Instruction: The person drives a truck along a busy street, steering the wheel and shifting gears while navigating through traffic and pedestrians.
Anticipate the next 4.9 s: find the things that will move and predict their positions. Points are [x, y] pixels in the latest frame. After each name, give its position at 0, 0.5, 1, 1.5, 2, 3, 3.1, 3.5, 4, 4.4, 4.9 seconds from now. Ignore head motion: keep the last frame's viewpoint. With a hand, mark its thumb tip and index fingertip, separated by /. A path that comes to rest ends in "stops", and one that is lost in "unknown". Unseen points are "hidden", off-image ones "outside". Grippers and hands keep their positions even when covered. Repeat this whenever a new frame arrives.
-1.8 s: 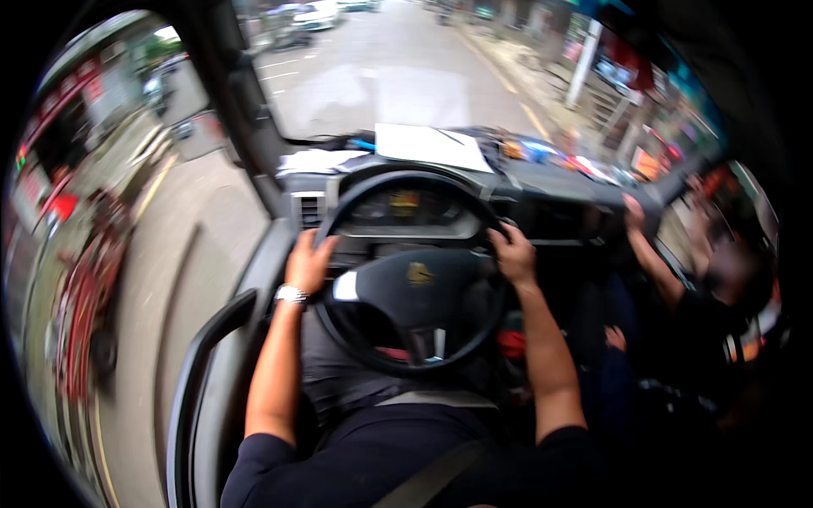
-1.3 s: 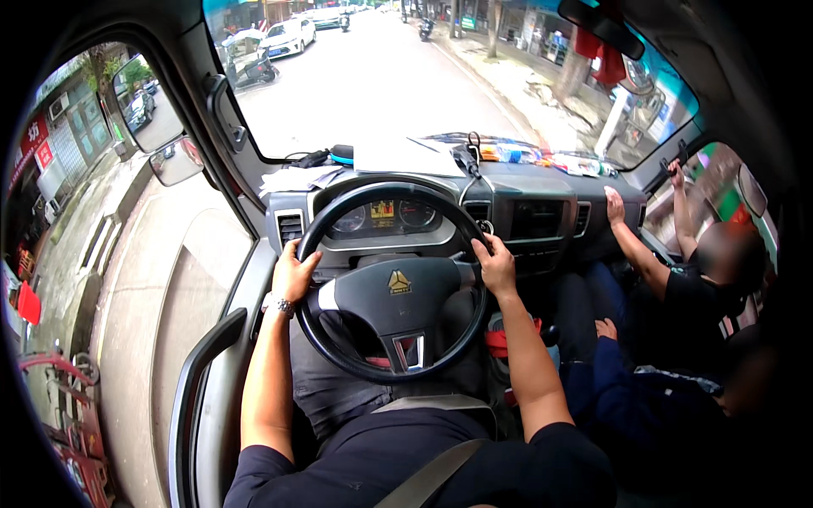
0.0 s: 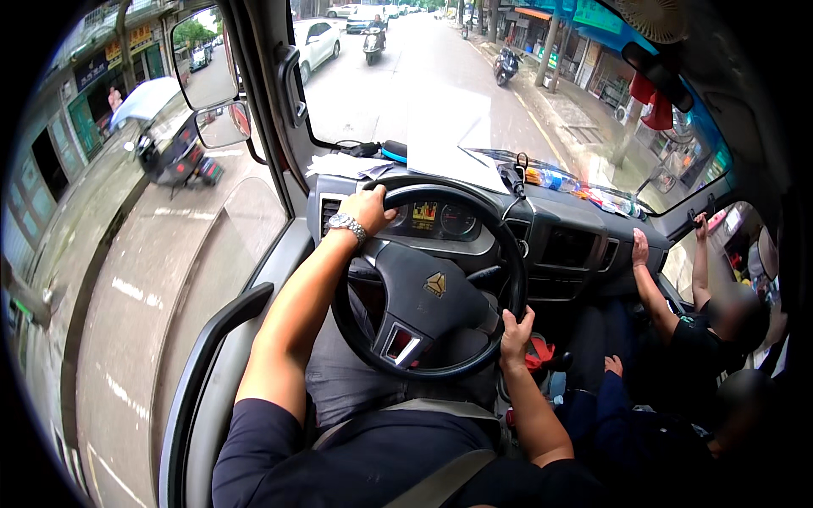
left hand: [394, 211]/[380, 197] [381, 219]/[366, 201] [348, 262]/[330, 241] [352, 256]/[336, 237] [372, 225]/[359, 205] [390, 211]/[379, 191] [390, 211]/[379, 191] [391, 214]/[378, 196] [379, 214]/[364, 197] [379, 213]/[365, 199] [384, 209]/[367, 193]
right hand: [506, 310]/[518, 302] [508, 302]/[512, 295] [546, 326]/[561, 318] [548, 331]/[555, 329] [546, 331]/[551, 330] stops

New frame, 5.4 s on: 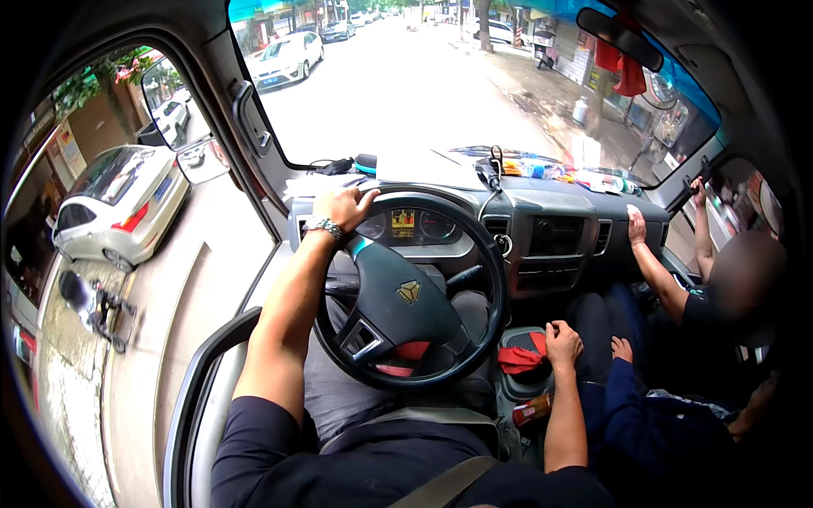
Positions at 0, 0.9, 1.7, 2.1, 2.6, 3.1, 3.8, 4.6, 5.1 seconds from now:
black steering wheel: [409, 291] [410, 290] [404, 291] [407, 292] [407, 290] [406, 292] [407, 286] [396, 270] [386, 264]
gear shift lever with black knob: [563, 342] [567, 345] [562, 343] [565, 344] [562, 343] [560, 343] [545, 338] hidden hidden
left hand: [379, 194]/[355, 204] [339, 239]/[346, 245] [334, 217]/[332, 204] [359, 206]/[356, 204] [350, 213]/[350, 216] [340, 239]/[341, 241] [334, 254]/[333, 258] [329, 273]/[331, 276] [322, 304]/[328, 308]
right hand: [550, 324]/[554, 325] [555, 326]/[558, 327] [551, 325]/[555, 325] [552, 325]/[556, 325] [550, 324]/[554, 324] [548, 326]/[553, 325] [529, 327]/[534, 319] [483, 315]/[463, 311] [485, 247]/[480, 254]

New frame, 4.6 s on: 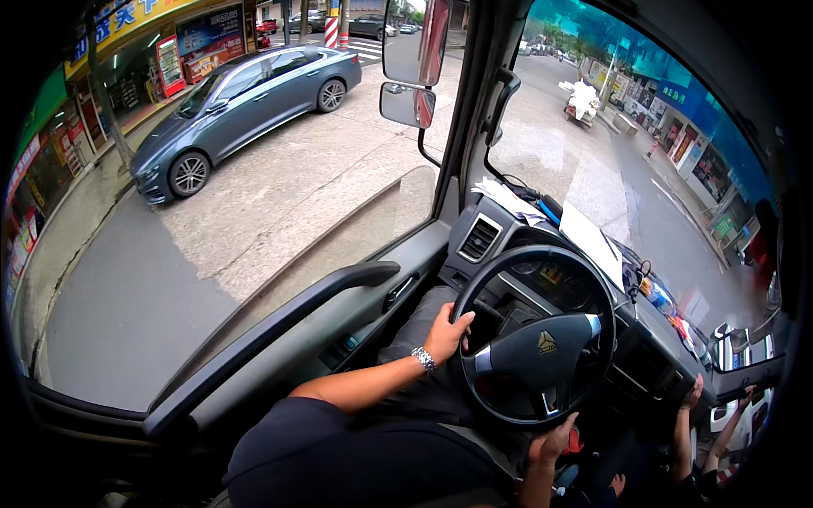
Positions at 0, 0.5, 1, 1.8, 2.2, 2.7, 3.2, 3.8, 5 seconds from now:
black steering wheel: [535, 339] [521, 322] [516, 313] [502, 241] [503, 238] [500, 204] [494, 178] [465, 133] [431, 84]
left hand: [472, 313]/[465, 311] [446, 339]/[444, 339] [445, 249]/[438, 235] [510, 182]/[507, 169] [513, 177]/[508, 171] [484, 163]/[478, 163] [453, 180]/[445, 185] [426, 137]/[424, 140] [404, 78]/[403, 81]
right hand: [578, 413]/[562, 397] [607, 350]/[596, 349] [520, 211]/[529, 232] [400, 246]/[413, 236] [466, 295]/[474, 270] [543, 196]/[557, 187] [494, 135]/[504, 137] [414, 112]/[426, 113] [466, 82]/[468, 88]

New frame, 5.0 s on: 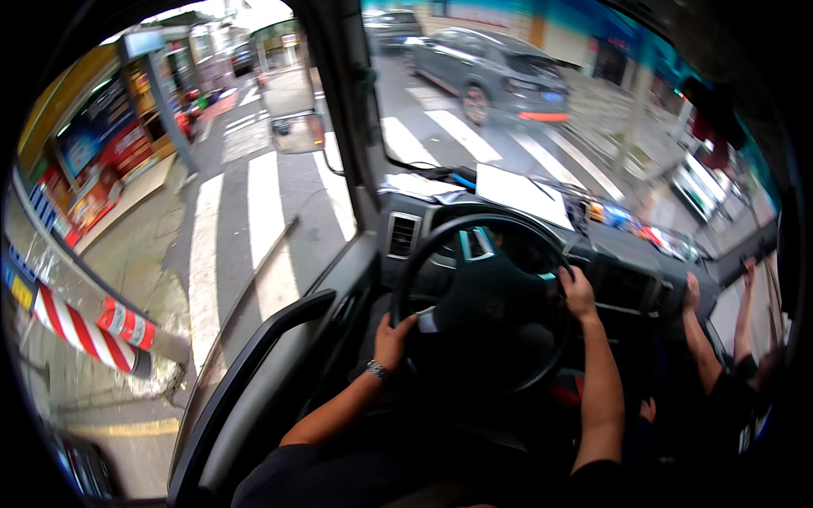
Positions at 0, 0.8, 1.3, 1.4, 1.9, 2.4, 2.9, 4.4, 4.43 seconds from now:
black steering wheel: [484, 306] [401, 166] [366, 141] [369, 140] [369, 145] [369, 145] [377, 162] stops
left hand: [412, 316]/[406, 315] [351, 149]/[349, 144] [404, 87]/[399, 94] [411, 87]/[406, 95] [428, 164]/[422, 163] [363, 190]/[371, 172] [358, 121]/[358, 117] [334, 157]/[336, 157] [334, 154]/[337, 154]
right hand: [561, 268]/[559, 272] [446, 213]/[450, 225] [433, 177]/[436, 181] [439, 176]/[442, 179] [438, 172]/[446, 168] [439, 169]/[451, 164] [428, 178]/[426, 180] [408, 200]/[409, 201] [406, 201]/[407, 202]

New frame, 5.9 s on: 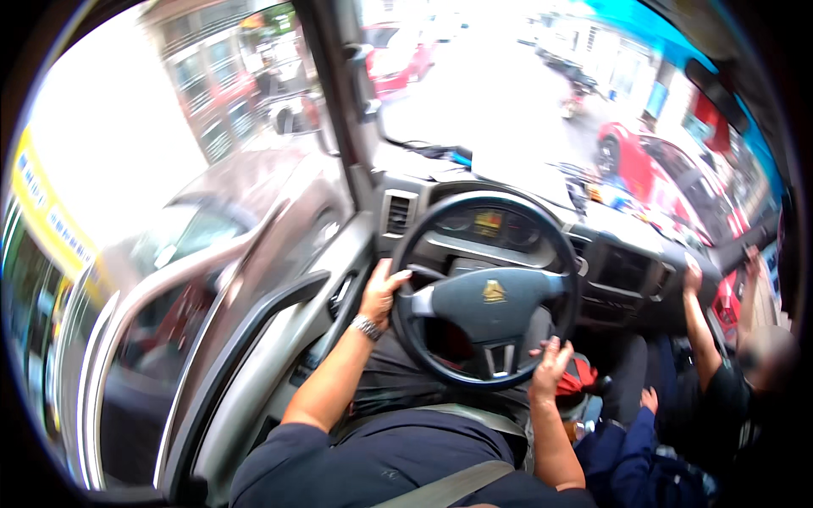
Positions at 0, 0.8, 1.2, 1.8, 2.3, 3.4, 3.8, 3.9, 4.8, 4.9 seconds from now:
gear shift lever with black knob: [602, 384] [610, 372] [613, 380] [621, 358] [614, 357] [623, 349] stops
left hand: [407, 271]/[404, 265] [422, 217]/[411, 226] [445, 210]/[426, 209] [457, 213]/[433, 216] [450, 213]/[426, 216] [442, 216]/[425, 231] [432, 227]/[421, 236] [430, 229]/[422, 239] [427, 229]/[414, 233] [435, 221]/[420, 228]
right hand: [557, 339]/[558, 335] [594, 349]/[608, 341] [603, 363]/[607, 356] [609, 342]/[610, 341] [598, 342]/[600, 344] [575, 286]/[580, 277] [573, 280]/[578, 271] [574, 277]/[579, 267] [572, 286]/[576, 279] [574, 298]/[577, 290]

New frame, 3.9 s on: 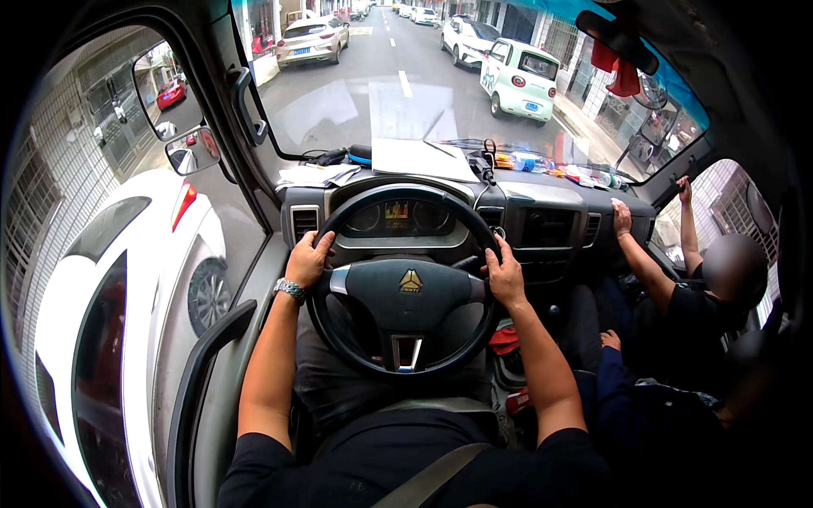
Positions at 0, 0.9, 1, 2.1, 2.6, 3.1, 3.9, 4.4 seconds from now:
left hand: [333, 233]/[330, 240] [330, 233]/[322, 236] [337, 224]/[326, 230] [322, 255]/[322, 261] [316, 261]/[317, 267] [319, 258]/[319, 265] [325, 241]/[321, 252] [332, 226]/[324, 237]
right hand: [488, 251]/[495, 237] [489, 259]/[494, 248] [492, 270]/[496, 259] [520, 288]/[524, 278] [530, 300]/[536, 301] stops

